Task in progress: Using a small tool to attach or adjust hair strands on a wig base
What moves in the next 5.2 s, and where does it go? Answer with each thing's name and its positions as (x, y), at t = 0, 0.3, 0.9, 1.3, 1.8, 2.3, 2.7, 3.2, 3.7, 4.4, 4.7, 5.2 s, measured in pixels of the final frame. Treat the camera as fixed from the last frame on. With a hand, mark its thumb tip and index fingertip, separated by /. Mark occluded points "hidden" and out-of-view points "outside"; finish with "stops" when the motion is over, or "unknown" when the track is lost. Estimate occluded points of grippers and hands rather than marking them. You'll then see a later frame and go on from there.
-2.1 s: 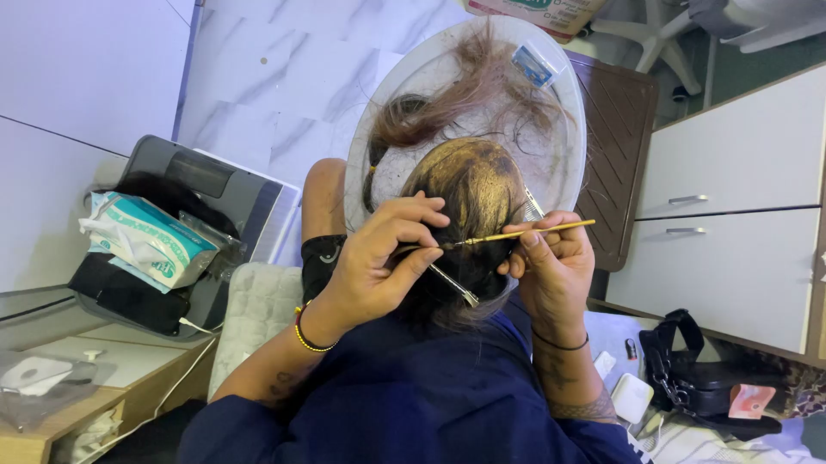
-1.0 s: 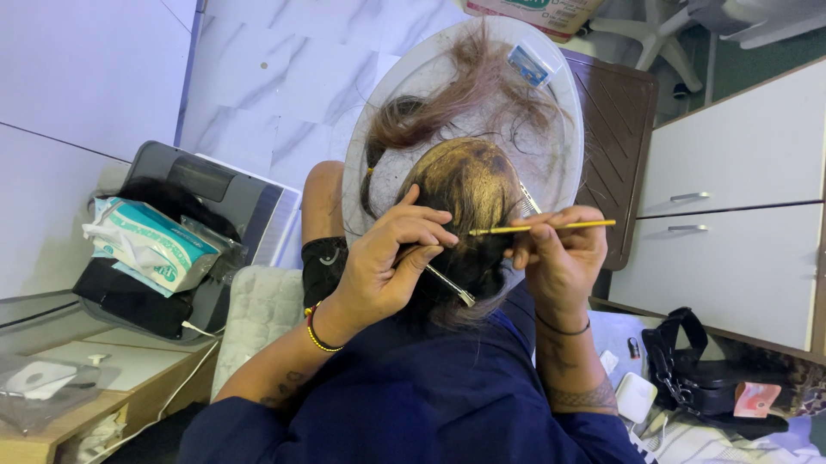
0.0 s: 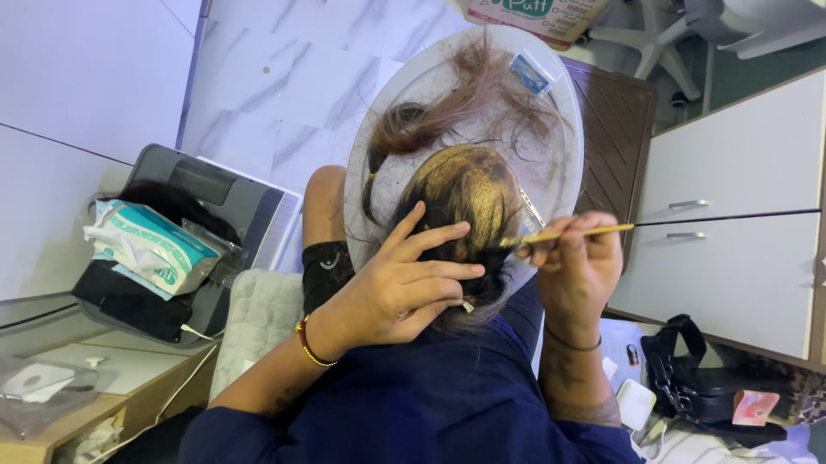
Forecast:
yellow-handled hair ventilating needle: (565, 235) (542, 247) (528, 233) (529, 237) (527, 236) (540, 234) (533, 247) (565, 214) (560, 239) (542, 243) (527, 231) (528, 236)
left hand: (467, 298)/(461, 296) (468, 298)/(463, 298) (468, 298)/(461, 299) (451, 284)/(444, 280) (430, 254)/(429, 254) (440, 251)/(438, 253) (436, 252)/(433, 254) (440, 253)/(437, 255) (467, 298)/(460, 296) (467, 299)/(458, 299) (467, 297)/(458, 298) (441, 250)/(436, 245)
right hand: (574, 231)/(579, 224) (540, 251)/(561, 242) (534, 233)/(546, 226) (527, 241)/(543, 228) (528, 238)/(542, 228) (541, 236)/(559, 229) (529, 249)/(551, 241) (559, 213)/(576, 211) (566, 236)/(574, 230) (541, 244)/(562, 236) (530, 230)/(543, 222) (527, 236)/(543, 226)

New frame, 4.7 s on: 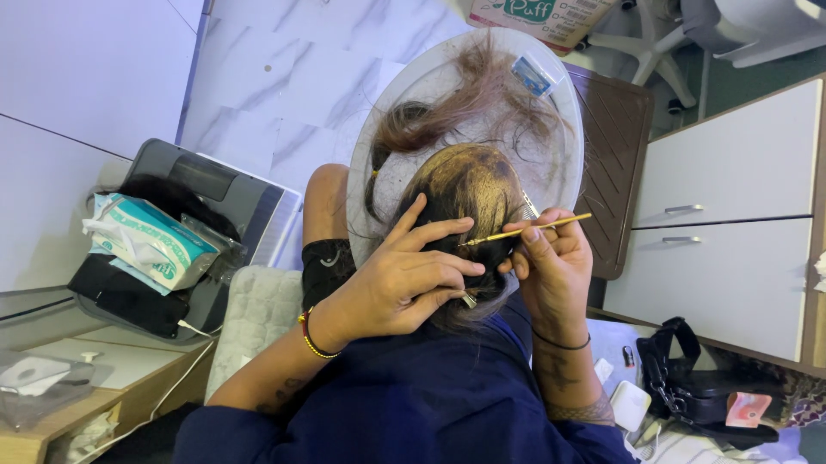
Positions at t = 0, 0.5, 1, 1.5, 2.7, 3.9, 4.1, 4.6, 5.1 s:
yellow-handled hair ventilating needle: (528, 229) (529, 234) (530, 234) (530, 234) (548, 225) (544, 240) (544, 242) (532, 233) (530, 234)
left hand: (470, 291)/(461, 291) (445, 245)/(440, 239) (434, 243)/(432, 245) (442, 247)/(440, 246) (453, 249)/(449, 250) (473, 288)/(464, 288) (472, 289)/(465, 288) (473, 290)/(464, 290) (442, 245)/(439, 241)
right hand: (532, 228)/(544, 220) (528, 234)/(544, 224) (528, 235)/(547, 226) (527, 234)/(544, 226) (548, 222)/(566, 219) (541, 243)/(562, 233) (538, 242)/(562, 234) (528, 234)/(546, 225) (529, 237)/(546, 227)

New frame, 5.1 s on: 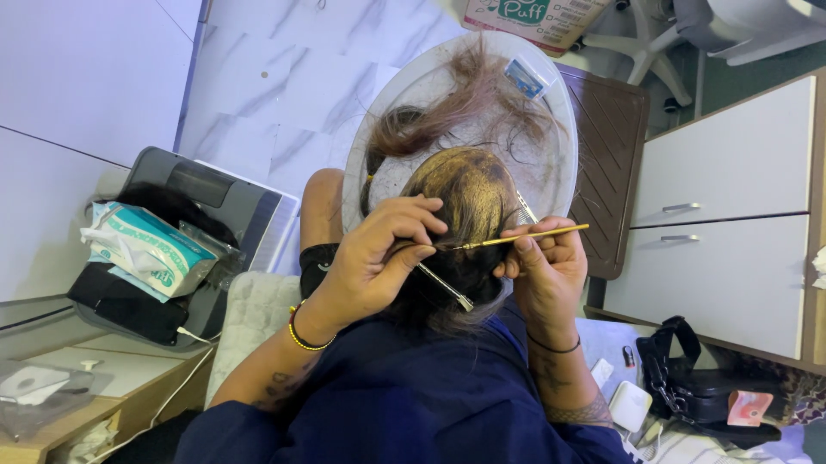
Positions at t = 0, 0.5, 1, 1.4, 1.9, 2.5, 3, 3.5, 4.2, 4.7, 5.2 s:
yellow-handled hair ventilating needle: (525, 236) (538, 240) (540, 238) (550, 213) (554, 240) (537, 246) (523, 237) (522, 236) (531, 244) (541, 231) (552, 199)
left hand: (435, 249)/(432, 244) (447, 253)/(445, 255) (448, 253)/(446, 253) (452, 271)/(449, 271) (469, 293)/(460, 290) (468, 292)/(459, 293) (467, 293)/(458, 293) (438, 251)/(437, 248) (439, 252)/(437, 257) (445, 250)/(442, 252) (462, 301)/(457, 298)
right hand: (524, 239)/(541, 228) (536, 240)/(554, 234) (540, 237)/(558, 233) (552, 210)/(567, 210) (560, 238)/(563, 235) (534, 249)/(556, 241) (525, 237)/(541, 229) (527, 237)/(542, 229) (530, 245)/(551, 237) (545, 227)/(560, 224) (556, 195)/(569, 196)

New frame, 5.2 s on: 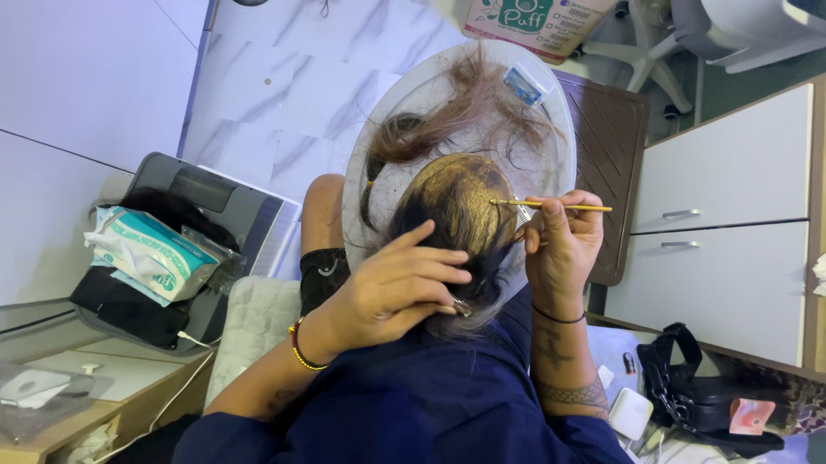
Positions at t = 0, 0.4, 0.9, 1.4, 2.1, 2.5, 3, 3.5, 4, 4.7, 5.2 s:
yellow-handled hair ventilating needle: (551, 205) (565, 242) (537, 251) (527, 243) (521, 246) (527, 245) (532, 244) (541, 259) (564, 215) (534, 253) (526, 243)
left hand: (460, 305)/(455, 302) (469, 301)/(463, 298) (468, 301)/(462, 300) (468, 300)/(462, 298) (440, 259)/(437, 255) (434, 254)/(432, 256) (442, 254)/(439, 256) (439, 253)/(436, 255) (452, 297)/(448, 295) (462, 303)/(456, 301) (462, 303)/(455, 301)
right hand: (555, 201)/(567, 202) (568, 235)/(571, 234) (536, 253)/(559, 246) (531, 243)/(544, 235) (523, 246)/(539, 237) (526, 247)/(547, 237) (533, 246)/(553, 239) (541, 255)/(557, 250) (566, 212)/(573, 213) (530, 254)/(551, 245) (528, 245)/(541, 239)

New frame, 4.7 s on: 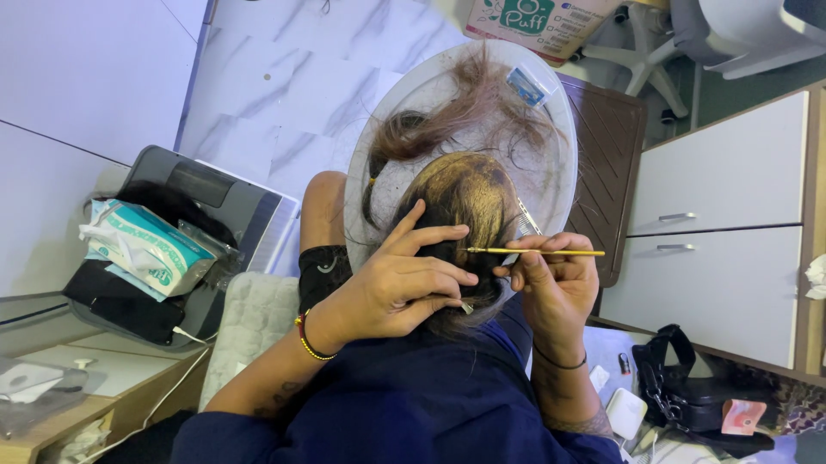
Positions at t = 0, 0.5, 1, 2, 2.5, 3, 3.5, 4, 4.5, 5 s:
yellow-handled hair ventilating needle: (536, 251) (527, 241) (521, 245) (530, 248) (538, 242) (550, 202) (574, 221) (540, 253) (527, 236) (525, 243)
left hand: (466, 299)/(459, 298) (466, 299)/(459, 298) (444, 275)/(436, 270) (443, 259)/(442, 263) (444, 257)/(441, 258) (433, 261)/(426, 257) (463, 300)/(458, 300) (468, 300)/(461, 299) (469, 300)/(461, 300) (441, 255)/(436, 249)
right hand: (532, 253)/(553, 244) (530, 243)/(543, 238) (522, 246)/(535, 238) (530, 249)/(546, 243) (540, 242)/(556, 239) (544, 200)/(562, 199) (576, 217)/(580, 217) (537, 255)/(560, 249) (532, 234)/(545, 228) (524, 244)/(542, 234)

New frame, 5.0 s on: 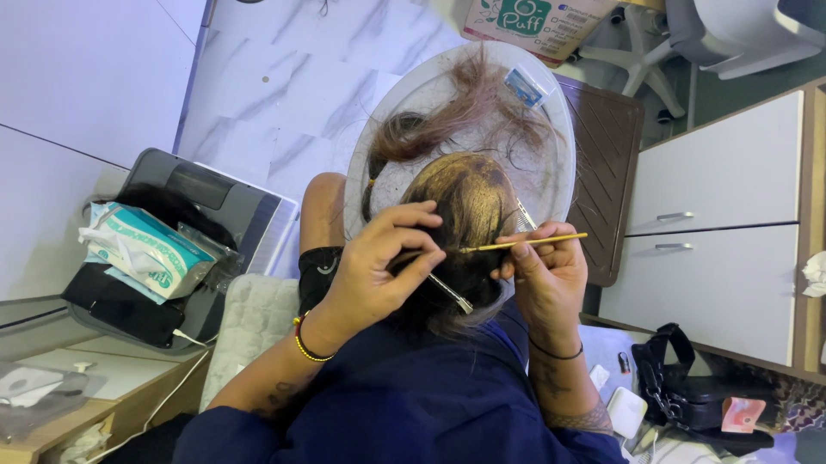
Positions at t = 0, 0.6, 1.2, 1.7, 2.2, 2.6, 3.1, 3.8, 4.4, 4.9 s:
yellow-handled hair ventilating needle: (524, 242) (526, 239) (529, 245) (533, 244) (535, 237) (565, 186) (575, 213) (540, 249) (523, 241) (524, 241)
left hand: (441, 255)/(436, 250) (434, 252)/(431, 254) (431, 249)/(430, 253) (442, 254)/(439, 256) (439, 252)/(437, 254) (455, 296)/(449, 299) (463, 296)/(456, 294) (463, 294)/(455, 295) (463, 295)/(455, 296) (438, 253)/(434, 248)
right hand: (523, 244)/(541, 233) (525, 241)/(548, 232) (526, 244)/(548, 238) (532, 243)/(552, 237) (536, 235)/(552, 231) (568, 180)/(580, 184) (588, 210)/(586, 211) (537, 251)/(561, 243) (524, 238)/(539, 232) (523, 243)/(542, 233)

